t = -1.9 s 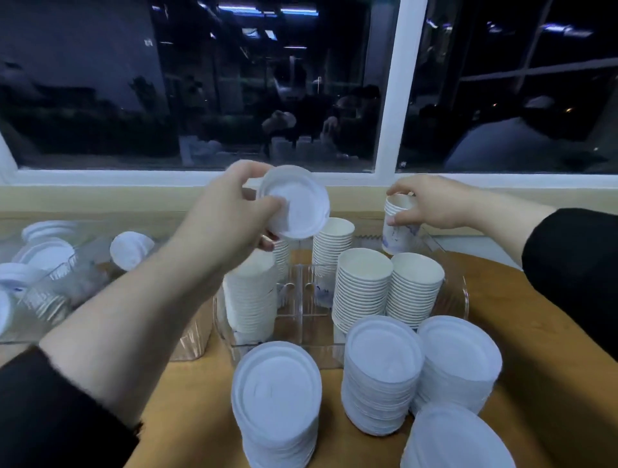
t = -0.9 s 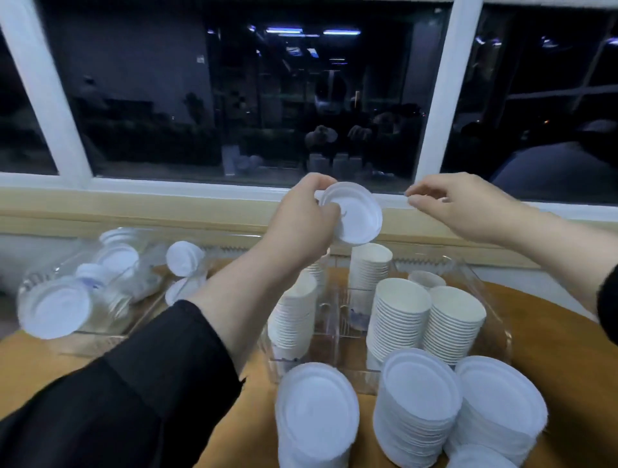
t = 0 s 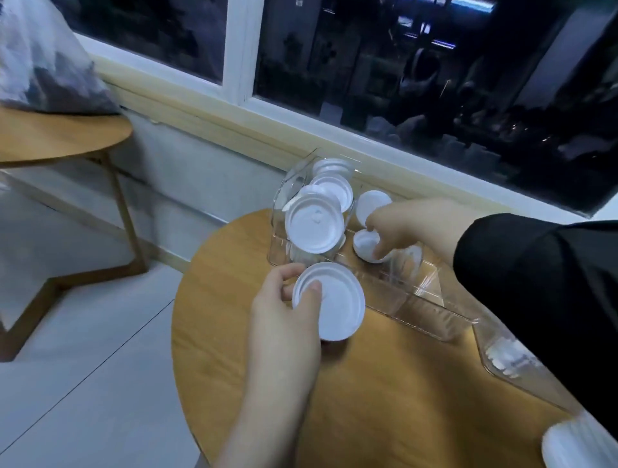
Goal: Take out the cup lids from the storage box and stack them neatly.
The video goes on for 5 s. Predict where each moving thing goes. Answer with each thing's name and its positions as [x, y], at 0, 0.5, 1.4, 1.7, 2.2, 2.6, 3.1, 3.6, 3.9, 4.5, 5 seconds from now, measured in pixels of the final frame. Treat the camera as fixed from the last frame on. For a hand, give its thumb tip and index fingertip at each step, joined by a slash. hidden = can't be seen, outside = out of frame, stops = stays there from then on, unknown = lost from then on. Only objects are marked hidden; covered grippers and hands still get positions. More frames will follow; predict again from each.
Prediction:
stack of white cup lids: [329, 301] [308, 293] [323, 317] [318, 315] [319, 300] [317, 302] [320, 298] [430, 396] outside outside outside
small stack of white cup lids: [370, 246] [358, 245] [325, 297] [322, 304] [334, 302] [329, 303] [329, 298] [403, 359] hidden hidden hidden
small stack of white cup lids: [373, 206] [373, 206] [373, 206] [373, 206] [370, 240] [360, 252] [373, 244] [482, 304] outside outside outside
left hand: [314, 283]/[315, 270] [310, 283]/[310, 273] [322, 284]/[335, 280] [324, 288]/[320, 280] [335, 281]/[330, 272] [331, 284]/[329, 275] [330, 281]/[330, 277] [392, 362]/[405, 335] [499, 408]/[548, 449] outside outside
right hand: [373, 254]/[379, 237] [358, 252]/[364, 249] [343, 337]/[337, 332] [381, 227]/[381, 208] [363, 226]/[377, 228] [350, 238]/[372, 245] [354, 225]/[369, 225] [470, 300]/[470, 250] outside/[532, 458] outside outside

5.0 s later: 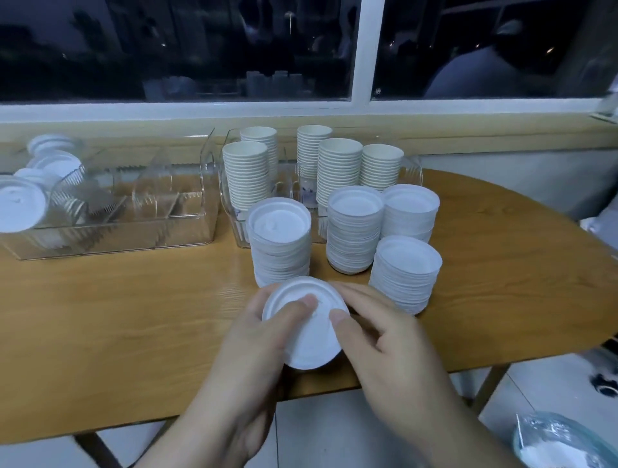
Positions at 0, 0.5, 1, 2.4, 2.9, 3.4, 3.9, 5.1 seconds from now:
stack of white cup lids: [305, 328] [481, 230] [461, 235] [494, 252] [494, 252] [494, 252] [494, 252] hidden
small stack of white cup lids: [305, 321] [467, 209] [448, 216] [480, 233] [480, 233] [480, 233] [480, 233] hidden
left hand: [318, 299]/[321, 288] [411, 202]/[418, 197] [398, 212]/[407, 217] [441, 261]/[428, 245] [438, 271]/[433, 245] [437, 277]/[432, 240] [437, 253]/[433, 231] outside/[6, 221]
right hand: [333, 309]/[318, 281] [487, 197]/[455, 213] [471, 247]/[454, 255] [399, 306]/[421, 249] [404, 305]/[424, 244] [416, 300]/[425, 243] [448, 297]/[449, 226] [13, 186]/[20, 170]

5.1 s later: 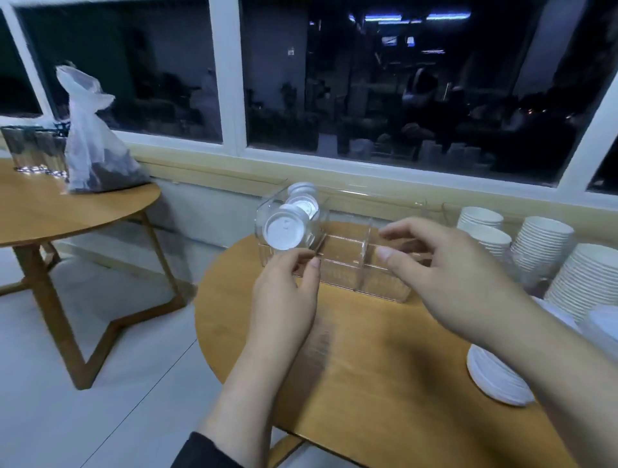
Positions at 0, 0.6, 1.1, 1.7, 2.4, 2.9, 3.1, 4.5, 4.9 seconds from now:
stack of white sip lids: [285, 230] [282, 230] [273, 263] [254, 277] [258, 278] [271, 285] [276, 288] [256, 276] [258, 276]
stack of printed paper cups: [290, 228] [290, 228] [290, 228] [284, 225] [299, 213] [316, 266] [327, 285] [358, 284] [358, 284]
stack of white plastic lids: [302, 206] [302, 206] [302, 206] [302, 206] [302, 206] [302, 206] [302, 206] [300, 236] [297, 227]
left hand: [314, 259]/[317, 255] [249, 254]/[254, 254] [256, 256]/[267, 255] [246, 268]/[250, 267] [250, 271]/[254, 265] [265, 278]/[270, 272] [269, 281]/[275, 274] [251, 283]/[247, 260] [254, 281]/[250, 259]
right hand: [378, 248]/[375, 235] [278, 230]/[283, 212] [272, 245]/[270, 254] [266, 231]/[277, 209] [294, 189]/[304, 186] [316, 270]/[317, 264] [312, 299]/[334, 252] [300, 220]/[294, 220] [289, 211]/[287, 216]

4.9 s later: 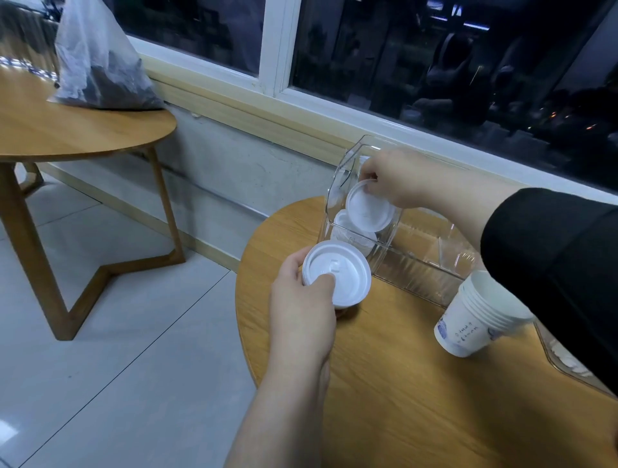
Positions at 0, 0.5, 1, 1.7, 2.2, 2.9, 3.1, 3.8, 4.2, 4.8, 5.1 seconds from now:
stack of white sip lids: [336, 274] [336, 273] [336, 273] [335, 272] [333, 278] [398, 331] [409, 349] outside outside outside outside
stack of white plastic lids: [370, 206] [364, 226] [365, 230] [369, 206] [399, 182] [405, 298] [418, 314] outside outside outside outside
left hand: [332, 281]/[330, 248] [331, 280]/[330, 248] [330, 279]/[328, 247] [329, 276]/[324, 247] [323, 275]/[329, 252] [411, 279]/[409, 270] [428, 305]/[432, 292] outside outside outside outside
right hand: [374, 184]/[367, 189] [360, 230]/[330, 218] [360, 236]/[334, 220] [359, 209]/[347, 189] [386, 169]/[381, 175] [420, 269]/[402, 267] [443, 302]/[420, 290] outside outside outside outside

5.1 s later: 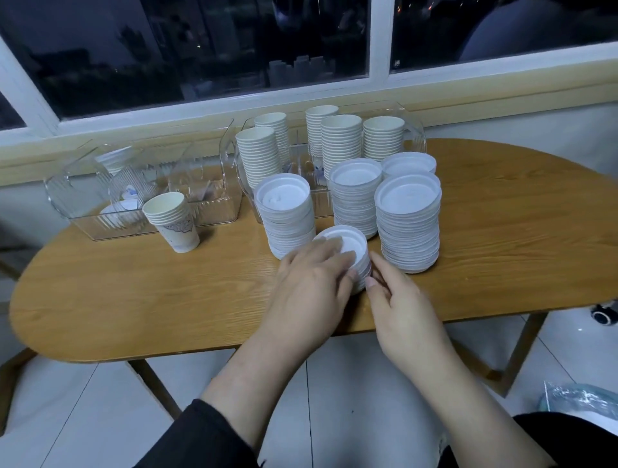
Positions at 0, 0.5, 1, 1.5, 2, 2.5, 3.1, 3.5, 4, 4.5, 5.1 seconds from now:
short stack of white lids: [118, 215] [118, 215] [118, 215] [118, 215] [118, 215] [115, 209] [57, 238] [62, 243] [65, 244] [39, 252] [56, 252]
thin stack of white lids: [114, 155] [114, 155] [114, 155] [114, 155] [114, 155] [114, 155] [114, 155] [114, 154] [94, 144] [56, 241] [77, 245]
left hand: [352, 268]/[352, 263] [359, 267]/[362, 266] [315, 246]/[323, 239] [90, 238]/[100, 235] [67, 234]/[74, 234] [67, 232]/[77, 232] [55, 236]/[62, 234] [57, 242]/[64, 237] [60, 248]/[64, 238] outside/[45, 233] [46, 241]/[57, 237]
right hand: [368, 279]/[365, 249] [376, 276]/[368, 255] [383, 271]/[376, 246] [79, 191]/[71, 196] [100, 205]/[88, 204] [109, 206]/[103, 201] [51, 203]/[61, 207] [111, 166]/[103, 148] [92, 148]/[97, 145] [42, 241]/[49, 241] [105, 170]/[103, 158]

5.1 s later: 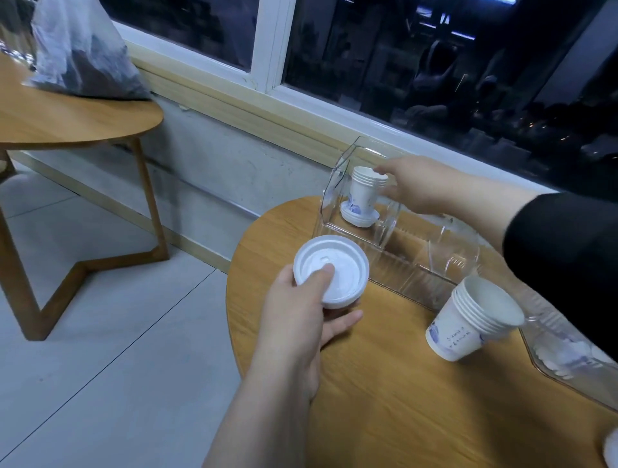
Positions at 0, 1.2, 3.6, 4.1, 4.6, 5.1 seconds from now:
short stack of white lids: [331, 281] [370, 296] outside outside outside outside
thin stack of white lids: [331, 269] [360, 276] hidden hidden hidden hidden
small stack of printed paper cups: [366, 190] [509, 274] [492, 290] stops
few nested white lids: [359, 215] [359, 215] outside outside outside outside
left hand: [333, 262]/[334, 257] [373, 279]/[371, 267] outside outside outside outside
right hand: [380, 188]/[376, 170] [527, 282]/[581, 290] unknown

